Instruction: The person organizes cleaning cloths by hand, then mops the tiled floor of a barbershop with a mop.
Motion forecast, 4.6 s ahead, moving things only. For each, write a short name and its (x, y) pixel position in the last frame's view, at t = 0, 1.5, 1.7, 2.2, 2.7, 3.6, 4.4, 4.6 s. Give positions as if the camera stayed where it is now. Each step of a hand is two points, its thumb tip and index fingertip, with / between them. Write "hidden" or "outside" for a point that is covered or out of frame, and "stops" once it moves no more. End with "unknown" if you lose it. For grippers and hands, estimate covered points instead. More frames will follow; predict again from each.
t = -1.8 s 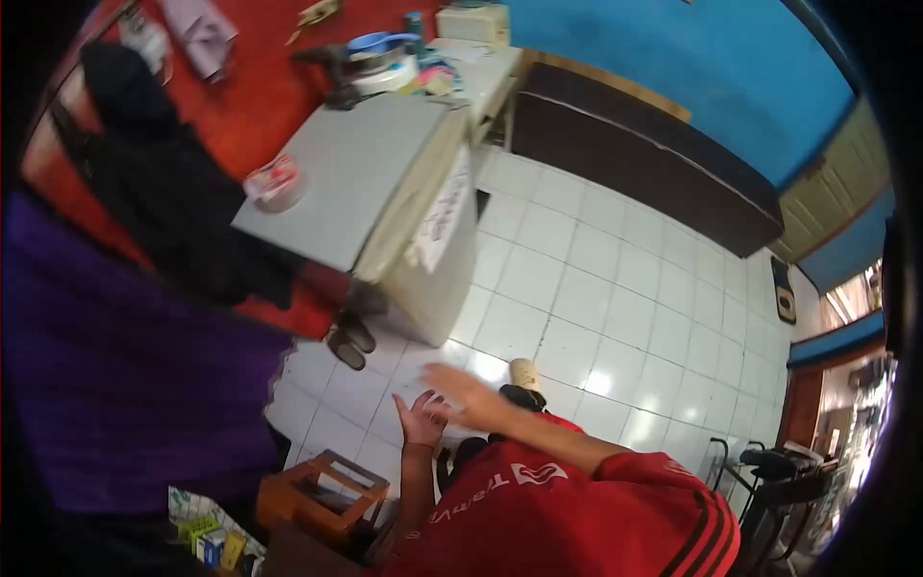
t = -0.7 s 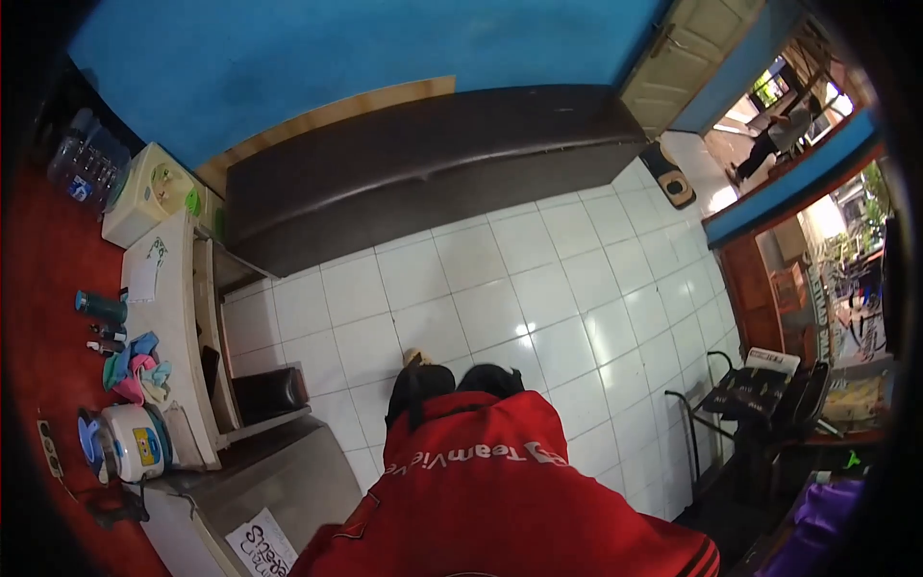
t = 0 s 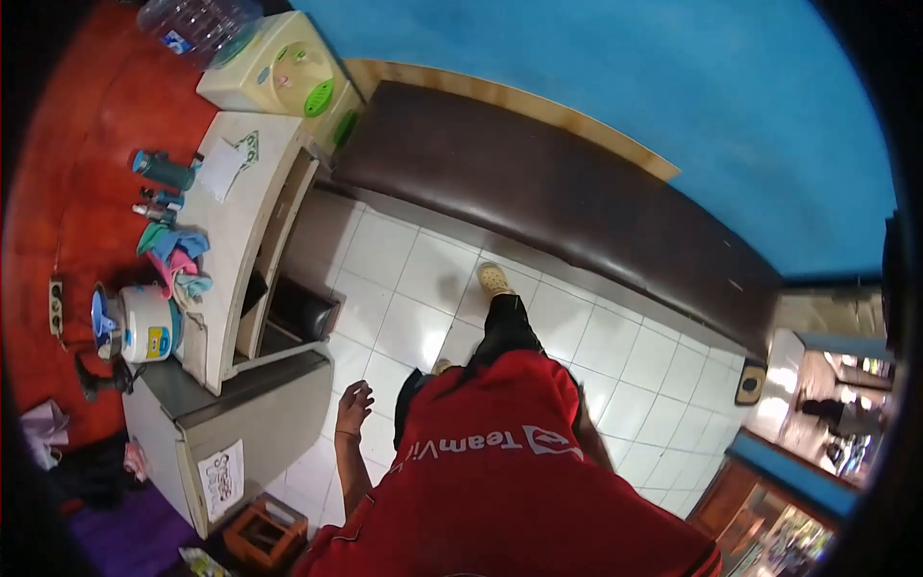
bunch of pink, green and pale cloths: (170, 272) (170, 272) (170, 272) (167, 271) (196, 261) (245, 269) (329, 196) (362, 171)
blue cloth: (177, 243) (177, 243) (177, 243) (177, 243) (191, 238) (222, 274) (289, 214) (337, 188)
brown rectangular tray: hidden hidden hidden hidden (164, 287) (220, 315) (447, 269) (516, 266)
left hand: (367, 383)/(367, 379) (320, 320)/(319, 310) (293, 241)/(295, 233) (169, 281)/(174, 304) (192, 272)/(200, 298) (258, 272)/(264, 283) (478, 259)/(479, 275) (547, 251)/(551, 260)
right hand: (584, 373)/(557, 379) (300, 311)/(318, 303) (296, 223)/(316, 222) (187, 215)/(187, 219) (205, 229)/(204, 231) (251, 281)/(230, 285) (345, 167)/(314, 178) (373, 149)/(356, 166)

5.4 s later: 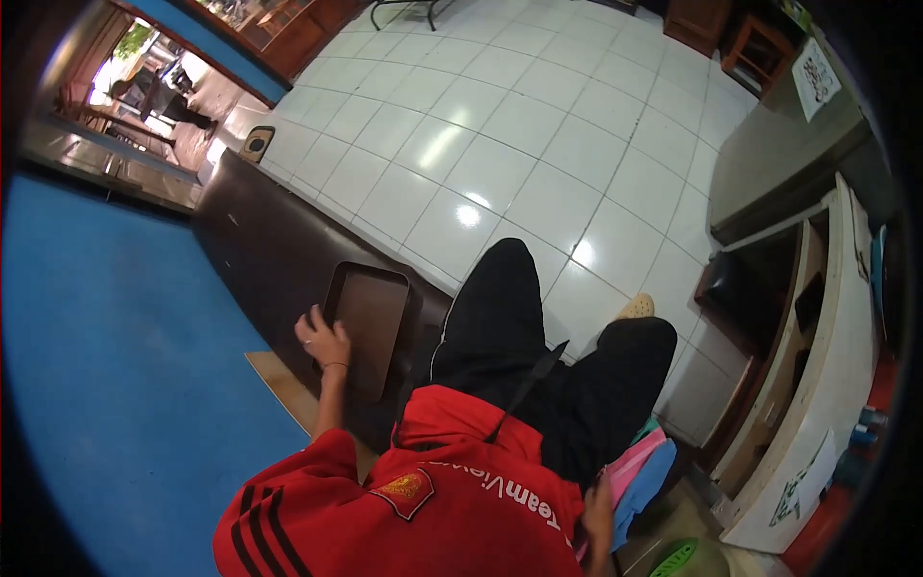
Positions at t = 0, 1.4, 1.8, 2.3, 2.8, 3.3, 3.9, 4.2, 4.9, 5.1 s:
bunch of pink, green and pale cloths: (627, 469) (602, 492) (602, 492) (606, 504) (593, 512) (609, 497) stops
blue cloth: (645, 483) (638, 488) (638, 488) (645, 513) outside (735, 379) (617, 333) (682, 381) (595, 382) (597, 385)
brown rectangular tray: (366, 329) (351, 317) stops
left hand: (335, 323)/(314, 305) (464, 317)/(453, 303) (464, 338)/(467, 325) (620, 498)/(638, 475) (604, 523)/(648, 495) (709, 346)/(714, 334) (659, 290)/(675, 279) (609, 330)/(639, 336) (626, 392)/(646, 371) (633, 377)/(648, 350)
right hand: (592, 484)/(597, 472) (591, 407)/(605, 421) (614, 477)/(633, 469) (650, 533)/(655, 529) outside (765, 501)/(774, 484) (658, 403)/(680, 367) (704, 487)/(738, 437) (627, 394)/(645, 377) (646, 391)/(662, 376)

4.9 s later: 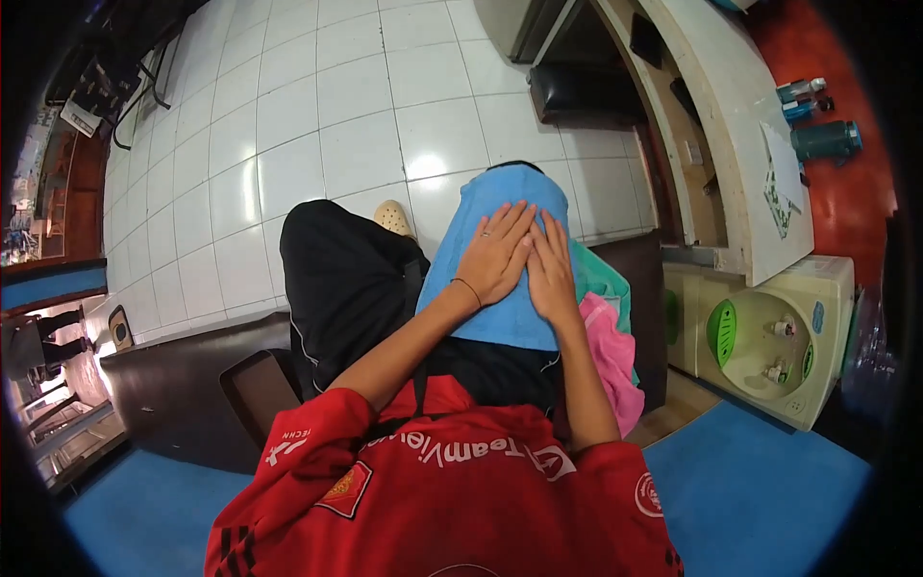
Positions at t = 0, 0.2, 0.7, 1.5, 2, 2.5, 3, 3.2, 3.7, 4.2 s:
left hand: (529, 245)/(531, 210) (525, 226)/(517, 191) (512, 178)/(508, 155) (478, 162)/(460, 160) (476, 182)/(475, 166) (510, 213)/(505, 181) (494, 197)/(492, 166) (492, 202)/(482, 173) (504, 258)/(502, 217) (475, 239)/(459, 220)
right hand: (532, 245)/(536, 216) (549, 227)/(553, 201) (547, 203)/(543, 194) (542, 186)/(541, 184) (511, 192)/(516, 168) (501, 226)/(509, 194) (532, 191)/(534, 179) (536, 199)/(543, 185) (510, 257)/(528, 223) (569, 264)/(582, 241)

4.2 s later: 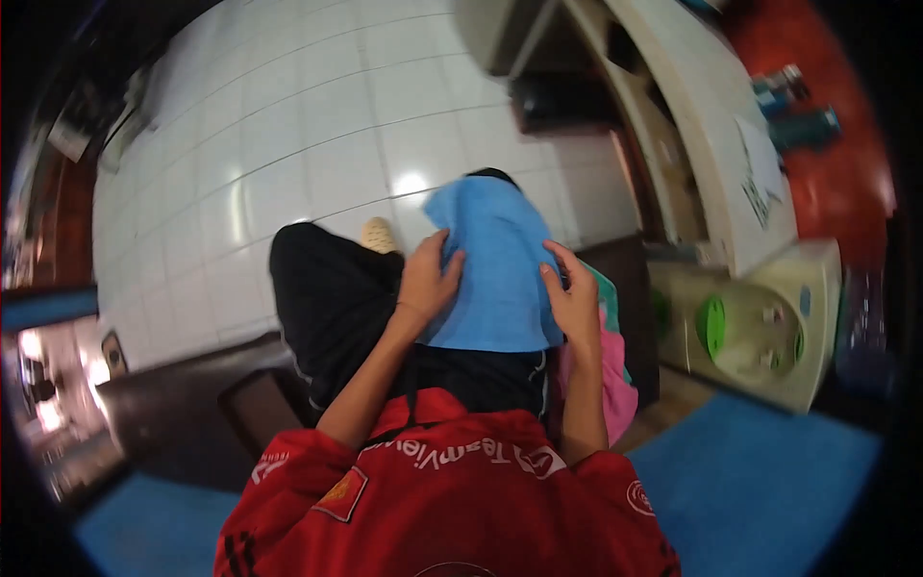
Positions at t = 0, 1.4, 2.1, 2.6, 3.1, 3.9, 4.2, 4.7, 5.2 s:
bunch of pink, green and pale cloths: (611, 364) (425, 214) outside (765, 6) outside hidden hidden hidden hidden
blue cloth: (493, 267) (410, 235) outside (737, 5) hidden hidden hidden hidden hidden
brown rectangular tray: (261, 413) (289, 437) outside (744, 2) outside hidden hidden hidden hidden
left hand: (463, 251)/(446, 233) (283, 455)/(258, 465) outside (717, 12)/(712, 6) outside (195, 370)/(214, 372) (82, 360)/(86, 365) (82, 423)/(86, 428) (53, 418)/(55, 418)
right hand: (554, 269)/(565, 247) (452, 209)/(459, 164) outside (727, 13)/(740, 23) outside (174, 136)/(187, 134) (60, 196)/(67, 192) (48, 318)/(50, 314) (44, 352)/(46, 344)

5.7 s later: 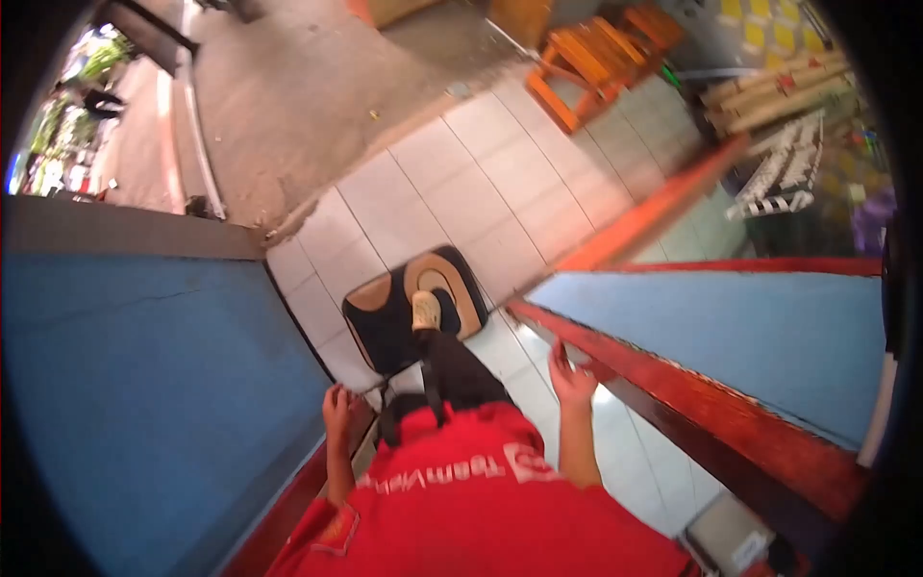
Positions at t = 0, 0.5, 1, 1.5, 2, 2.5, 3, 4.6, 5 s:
mop with green head and blue handle: hidden (702, 76) (702, 76) (702, 76) (710, 84) (707, 43) (737, 177) (411, 373) (451, 393)
left hand: (345, 395)/(345, 389) (407, 135)/(407, 135) (624, 34)/(620, 30) (722, 66)/(715, 55) (763, 74)/(762, 67) (751, 46)/(746, 39) (763, 76)/(762, 75) (313, 337)/(317, 346) (436, 491)/(443, 492)
right hand: (596, 362)/(581, 349) (545, 333)/(529, 334) (641, 176)/(627, 181) (746, 135)/(740, 139) (736, 112)/(730, 116) (729, 86)/(725, 90) (811, 75)/(809, 80) (208, 155)/(200, 152) (230, 250)/(213, 241)

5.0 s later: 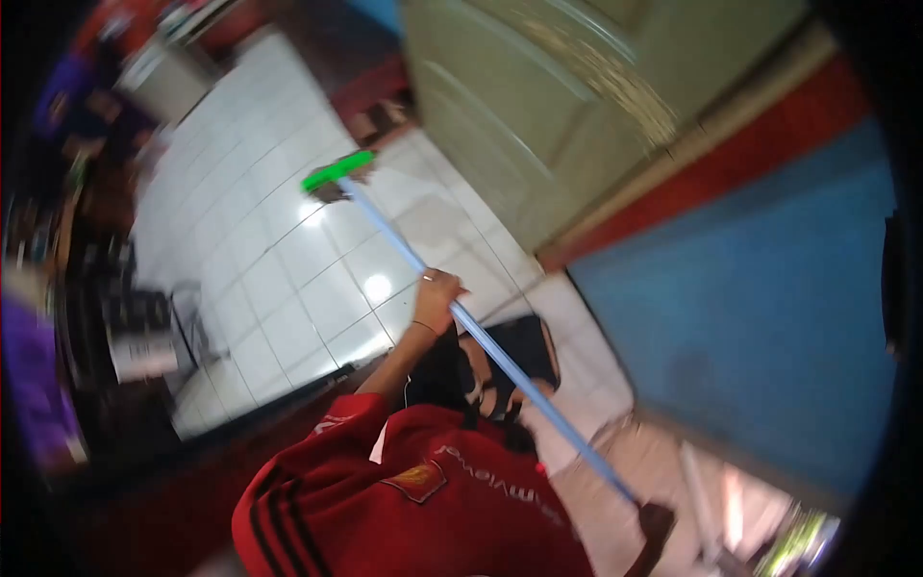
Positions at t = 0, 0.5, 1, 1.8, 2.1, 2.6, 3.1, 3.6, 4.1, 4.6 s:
mop with green head and blue handle: (454, 307) (410, 287) (371, 221) (304, 128) (299, 103) (266, 63) (248, 42) (243, 22) (230, 47) (215, 98)
left hand: (463, 295)/(455, 295) (406, 226)/(397, 218) (354, 168)/(352, 160) (277, 89)/(285, 78) (256, 67)/(268, 65) (248, 34)/(252, 25) (228, 17)/(229, 14) (200, 29)/(201, 30) (191, 44)/(195, 37) (176, 78)/(178, 74)
right hand: (633, 509)/(646, 515) (613, 421)/(605, 440) (517, 195)/(523, 216) (247, 52)/(262, 48) (269, 44)/(279, 42) (242, 22)/(249, 21) (221, 15)/(226, 12) (219, 7)/(222, 5) (186, 36)/(189, 33) (147, 59)/(151, 56)

